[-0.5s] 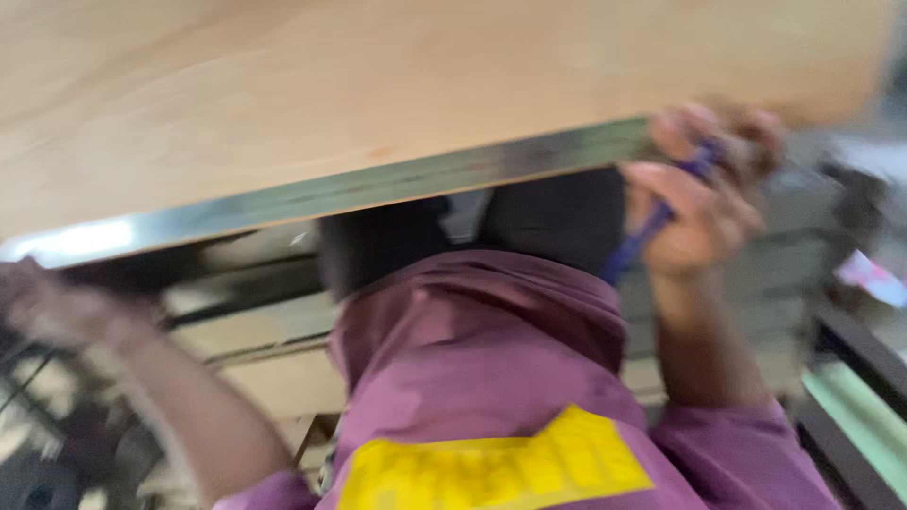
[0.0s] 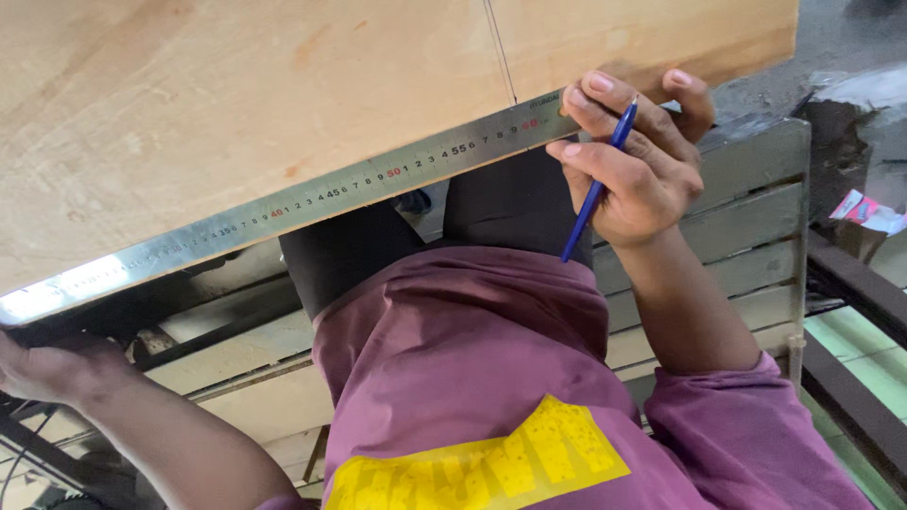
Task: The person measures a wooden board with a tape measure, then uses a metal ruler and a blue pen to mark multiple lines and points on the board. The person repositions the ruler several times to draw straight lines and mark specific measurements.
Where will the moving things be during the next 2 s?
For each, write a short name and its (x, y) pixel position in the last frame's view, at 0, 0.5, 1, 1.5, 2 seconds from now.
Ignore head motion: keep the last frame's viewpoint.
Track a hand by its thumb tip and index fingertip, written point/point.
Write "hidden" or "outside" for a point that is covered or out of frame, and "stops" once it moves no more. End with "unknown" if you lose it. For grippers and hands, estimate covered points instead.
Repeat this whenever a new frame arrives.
right hand: (551, 127)/(569, 149) (549, 147)/(576, 156) stops

